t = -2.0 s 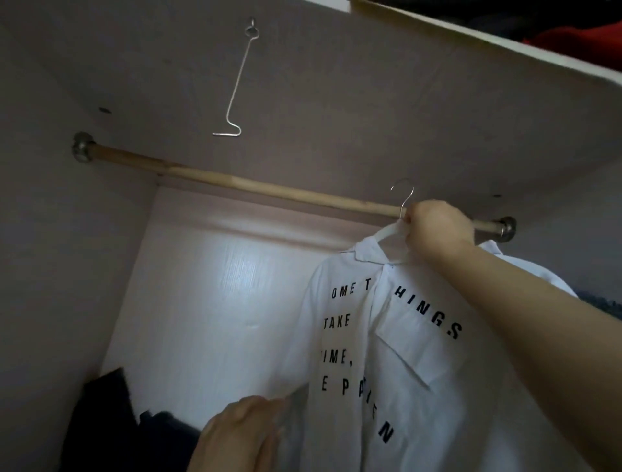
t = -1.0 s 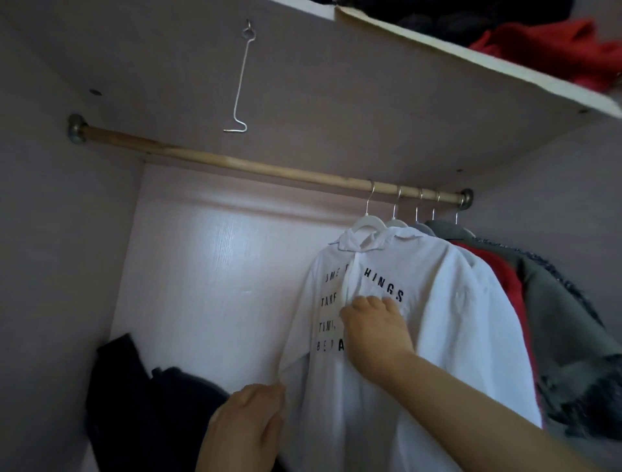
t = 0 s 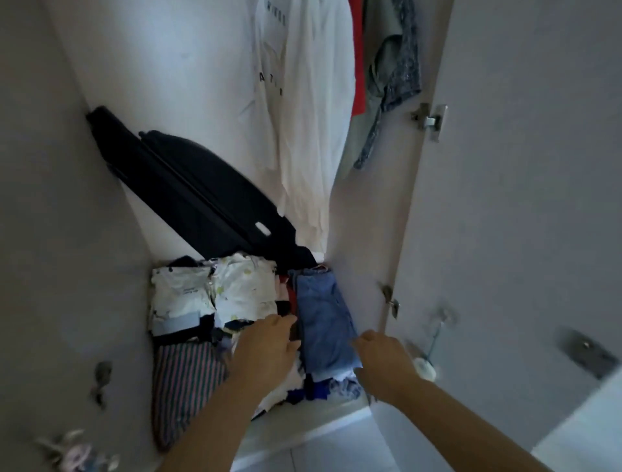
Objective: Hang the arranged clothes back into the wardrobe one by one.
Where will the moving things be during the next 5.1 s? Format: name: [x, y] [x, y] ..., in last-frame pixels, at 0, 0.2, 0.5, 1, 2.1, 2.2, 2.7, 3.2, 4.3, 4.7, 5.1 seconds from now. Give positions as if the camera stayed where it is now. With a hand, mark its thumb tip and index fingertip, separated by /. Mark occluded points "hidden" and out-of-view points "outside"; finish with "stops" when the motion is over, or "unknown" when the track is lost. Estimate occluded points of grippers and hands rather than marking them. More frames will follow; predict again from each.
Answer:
left hand: [298, 331]/[296, 306] [337, 398]/[335, 371] outside unknown
right hand: [355, 359]/[350, 342] [406, 432]/[399, 403] outside unknown

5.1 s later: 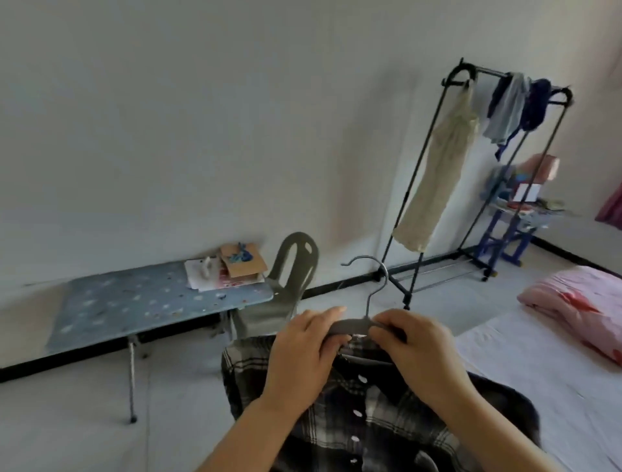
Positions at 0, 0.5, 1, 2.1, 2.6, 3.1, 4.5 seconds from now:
black and white plaid shirt on a hanger: [360, 443] [111, 372] outside hidden hidden hidden hidden
left hand: [349, 335]/[345, 308] [19, 276]/outside outside unknown
right hand: [368, 329]/[363, 330] [73, 265]/[56, 240] outside unknown

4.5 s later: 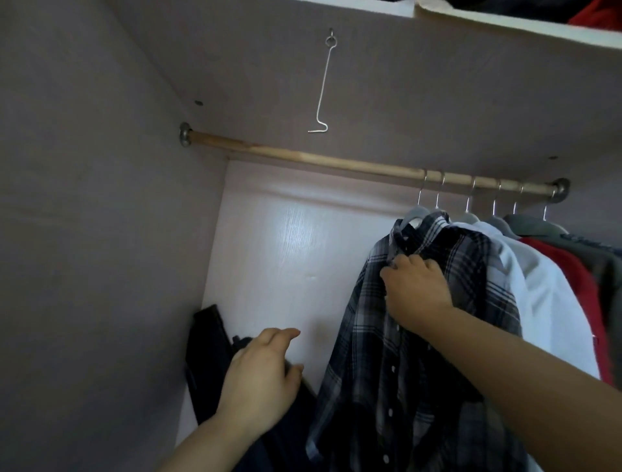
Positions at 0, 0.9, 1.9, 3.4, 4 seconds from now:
black and white plaid shirt on a hanger: [418, 370] outside stops

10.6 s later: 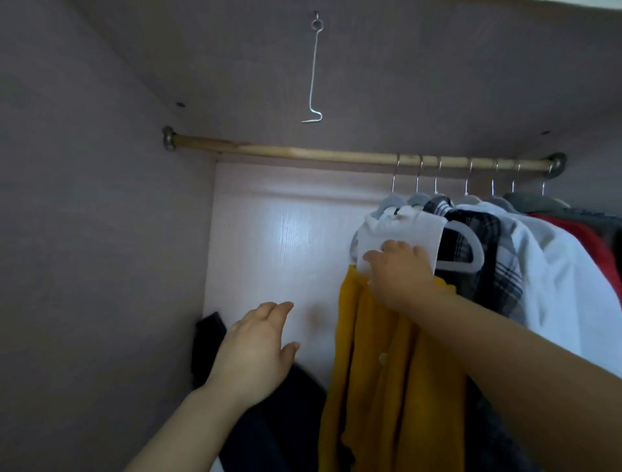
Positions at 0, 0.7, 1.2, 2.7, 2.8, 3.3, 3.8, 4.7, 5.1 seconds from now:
mustard and white buttoned top on a hanger: [398, 350] [386, 373] stops
right hand: [368, 274]/[364, 255] outside unknown

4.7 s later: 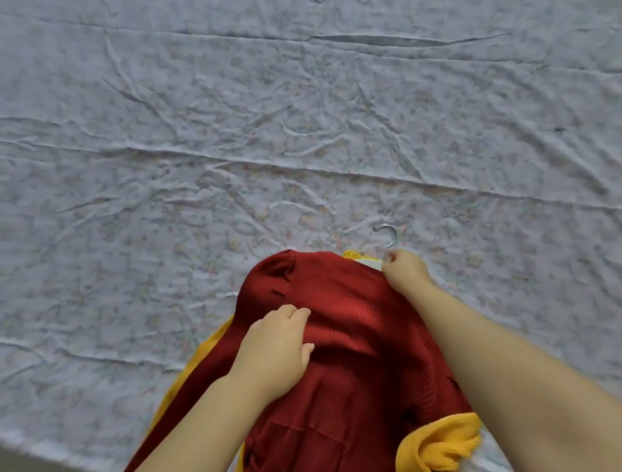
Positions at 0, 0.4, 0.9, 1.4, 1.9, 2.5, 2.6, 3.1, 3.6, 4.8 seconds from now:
dark red ribbed sweater on a hanger: [340, 365] [336, 363] [323, 415] outside hidden hidden hidden hidden hidden hidden
left hand: [317, 334]/[312, 296] [300, 348]/[297, 314] [269, 381]/[265, 323] unknown
right hand: [391, 268]/[385, 270] [376, 254]/[376, 249] [341, 282]/[347, 288] unknown

